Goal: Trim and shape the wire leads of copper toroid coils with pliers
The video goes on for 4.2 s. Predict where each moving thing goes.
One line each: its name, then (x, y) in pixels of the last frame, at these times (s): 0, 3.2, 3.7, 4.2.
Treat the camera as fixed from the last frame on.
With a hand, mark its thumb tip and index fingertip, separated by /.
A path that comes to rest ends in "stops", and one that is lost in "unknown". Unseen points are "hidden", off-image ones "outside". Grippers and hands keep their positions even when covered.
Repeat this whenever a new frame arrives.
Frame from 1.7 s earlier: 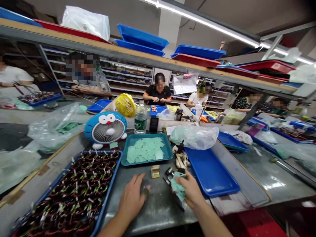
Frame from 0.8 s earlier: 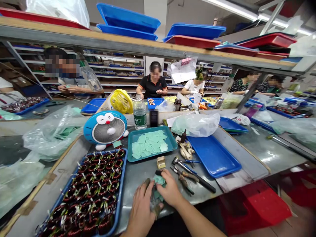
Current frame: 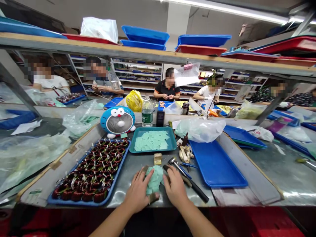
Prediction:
copper toroid coil: hidden (147, 159) (172, 190) (156, 193)
left hand: (157, 194)/(154, 169) (148, 159)/(144, 160) (170, 209)/(164, 175) (162, 196)/(157, 187)

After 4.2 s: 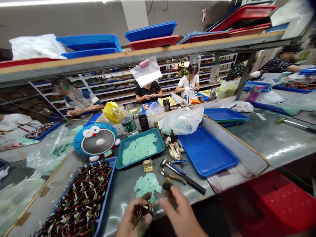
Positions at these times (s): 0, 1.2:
copper toroid coil: (143, 211) (122, 198)
brown-handled pliers: (171, 178) (173, 194)
left hand: (149, 213)/(145, 202) (124, 204)/(132, 188)
right hand: (162, 197)/(162, 188) (172, 199)/(171, 190)

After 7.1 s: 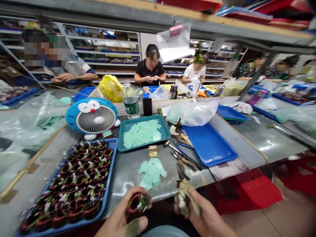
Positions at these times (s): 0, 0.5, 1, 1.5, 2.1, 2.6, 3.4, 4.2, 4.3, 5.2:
copper toroid coil: hidden (140, 211) (139, 215) (136, 209) (132, 210) (134, 220) (135, 227) outside outside (124, 213)
pliers with cream tape-wrapped handles: (184, 194) (180, 216) (177, 213) (187, 173) (163, 209) (166, 214) (173, 216) (174, 216) (174, 214) (183, 199)
right hand: (189, 195)/(178, 191) (179, 231)/(174, 221) (168, 226)/(169, 221) (181, 183)/(184, 180) (164, 209)/(164, 209) (169, 211)/(167, 211) (176, 215)/(175, 216) (175, 216)/(175, 211) (174, 214)/(175, 210) (177, 201)/(179, 191)

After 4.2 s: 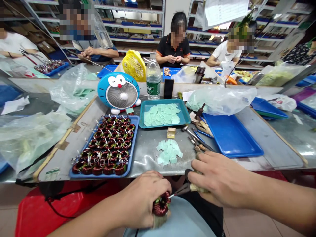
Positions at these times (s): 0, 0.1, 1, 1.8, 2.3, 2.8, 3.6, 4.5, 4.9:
copper toroid coil: (161, 203) (162, 202) (149, 174) (150, 171) (157, 174) (201, 184) (228, 178) stops
pliers with cream tape-wrapped handles: (192, 188) (192, 186) (198, 177) (202, 137) stops
left hand: (170, 217)/(168, 198) (170, 218)/(168, 196) (167, 189)/(157, 167) (165, 178)/(157, 164) (170, 178)/(162, 165) (213, 203)/(205, 186) (231, 192)/(231, 175) (231, 191)/(230, 174) (230, 189)/(230, 175)
right hand: (195, 187)/(198, 183) (195, 186)/(197, 182) (194, 177)/(196, 169) (181, 155)/(182, 153) (187, 155)/(192, 159) (255, 163)/(252, 163) (265, 164)/(268, 168) (238, 156)/(240, 160) (284, 162)/(283, 168)

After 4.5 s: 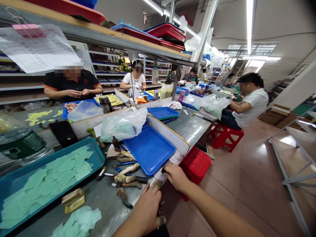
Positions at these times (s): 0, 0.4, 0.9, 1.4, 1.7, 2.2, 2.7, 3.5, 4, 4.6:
copper toroid coil: (159, 209) (160, 207) (145, 210) outside outside outside outside outside outside outside
single green insulating tab: hidden hidden (179, 195) outside outside outside outside outside outside outside
left hand: (166, 225)/(163, 200) (165, 223)/(162, 202) (163, 222)/(152, 204) outside outside outside outside outside outside outside
right hand: (161, 174)/(164, 176) (184, 158)/(187, 161) (181, 197)/(178, 192) outside outside outside outside outside outside outside

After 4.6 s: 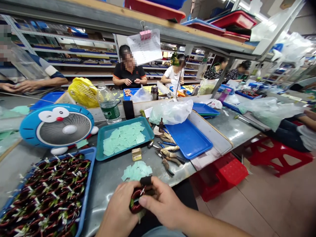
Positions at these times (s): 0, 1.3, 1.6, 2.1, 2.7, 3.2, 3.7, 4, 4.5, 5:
copper toroid coil: (138, 200) (120, 231) (120, 235) outside outside outside outside outside outside outside
pliers with cream tape-wrapped handles: (168, 151) (149, 217) (152, 217) (158, 225) outside (161, 219) (147, 222) (153, 224) (156, 219) (151, 218)
single green insulating tab: (138, 199) (120, 229) (120, 233) outside outside outside outside outside outside outside
left hand: (142, 201)/(142, 192) outside/(128, 219) outside/(132, 219) outside/(131, 230) outside/(129, 230) outside/(124, 220) outside/(122, 225) outside/(124, 230) outside/(122, 220) outside/(124, 227)
right hand: (142, 200)/(141, 189) (147, 233)/(151, 230) (148, 234)/(151, 229) outside/(160, 233) outside (159, 224)/(157, 224) (151, 221)/(151, 223) (158, 224)/(158, 225) (158, 216)/(157, 218) (157, 218)/(156, 220)

